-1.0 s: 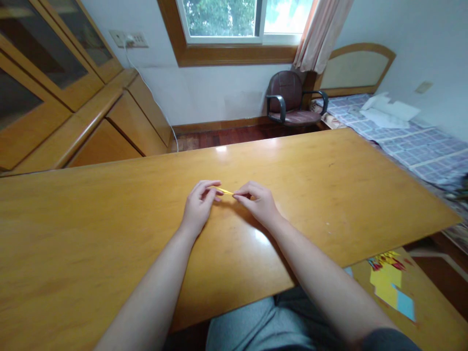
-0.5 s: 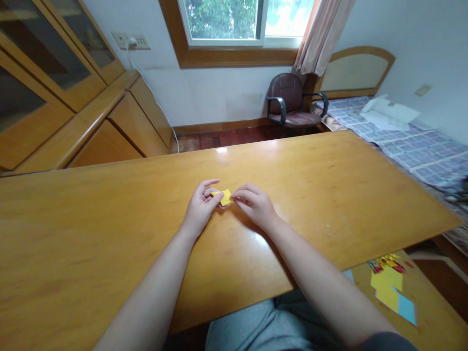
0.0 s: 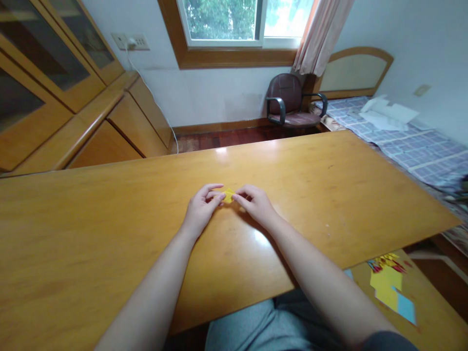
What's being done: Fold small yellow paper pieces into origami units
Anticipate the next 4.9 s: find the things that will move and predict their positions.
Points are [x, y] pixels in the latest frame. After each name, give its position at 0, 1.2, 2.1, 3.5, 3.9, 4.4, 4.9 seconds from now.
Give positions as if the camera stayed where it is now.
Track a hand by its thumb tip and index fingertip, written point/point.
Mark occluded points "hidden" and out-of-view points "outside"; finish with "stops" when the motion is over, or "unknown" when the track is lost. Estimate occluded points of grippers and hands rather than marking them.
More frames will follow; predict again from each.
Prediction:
left hand: [225, 195]/[222, 188] [212, 186]/[214, 177] [221, 190]/[221, 196] [226, 197]/[224, 199] [224, 196]/[225, 197] [220, 201]/[225, 200] [217, 192]/[216, 181]
right hand: [233, 197]/[234, 200] [237, 191]/[237, 197] [237, 191]/[236, 198] [234, 196]/[233, 201] [234, 197]/[232, 198] [232, 197]/[231, 200] [234, 195]/[234, 187]

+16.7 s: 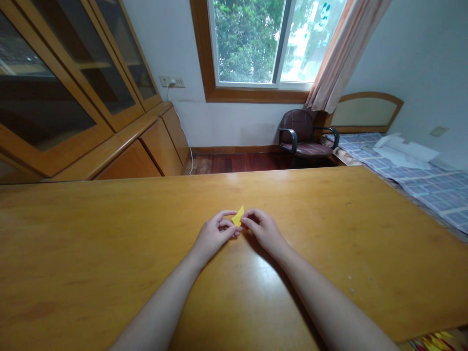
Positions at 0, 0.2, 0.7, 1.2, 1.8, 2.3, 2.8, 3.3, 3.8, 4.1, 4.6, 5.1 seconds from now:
right hand: [243, 219]/[243, 221] [243, 219]/[243, 222] [242, 220]/[242, 222] [241, 221]/[241, 223] [240, 222]/[246, 220] [242, 220]/[249, 219] [241, 221]/[249, 220] [242, 218]/[250, 219] [240, 222]/[247, 214] [243, 219]/[250, 209] stops

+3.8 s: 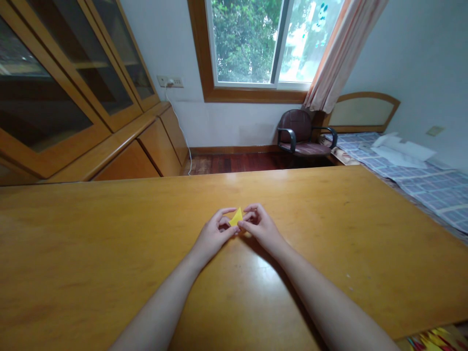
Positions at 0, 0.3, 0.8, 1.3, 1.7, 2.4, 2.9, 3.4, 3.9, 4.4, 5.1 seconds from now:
left hand: [239, 227]/[235, 212] [237, 225]/[234, 210] [238, 226]/[234, 211] [236, 223]/[232, 210] [233, 222]/[230, 212] [236, 222]/[234, 223] [237, 224]/[236, 226] [238, 226]/[235, 228] [238, 224]/[234, 213] [235, 222]/[229, 205] [238, 226]/[231, 205]
right hand: [239, 222]/[246, 214] [242, 219]/[249, 209] [241, 220]/[248, 209] [242, 221]/[248, 209] [241, 222]/[246, 211] [240, 221]/[243, 223] [241, 221]/[244, 223] [241, 222]/[243, 224] [241, 221]/[245, 221] [241, 220]/[247, 220] [243, 219]/[247, 211]

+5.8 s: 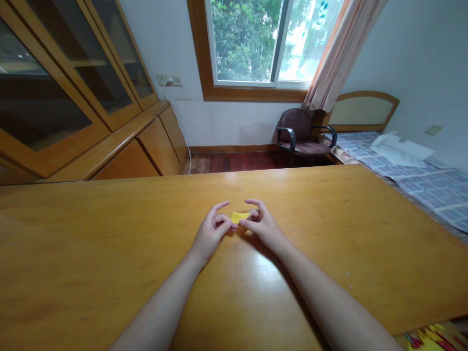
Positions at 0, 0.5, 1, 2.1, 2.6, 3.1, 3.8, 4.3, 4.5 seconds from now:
small folded yellow paper: [239, 217] [239, 216] [241, 216] [240, 216] [239, 217] [236, 222] [235, 225] stops
left hand: [233, 221]/[229, 204] [238, 223]/[236, 226] [236, 220]/[234, 222] [233, 220]/[237, 225] [235, 222]/[234, 226] [235, 221]/[235, 224] stops
right hand: [241, 222]/[246, 204] [242, 220]/[245, 205] [241, 221]/[244, 208] [241, 221]/[244, 210] [240, 221]/[241, 218] [240, 221]/[241, 221] [242, 223]/[236, 224] stops

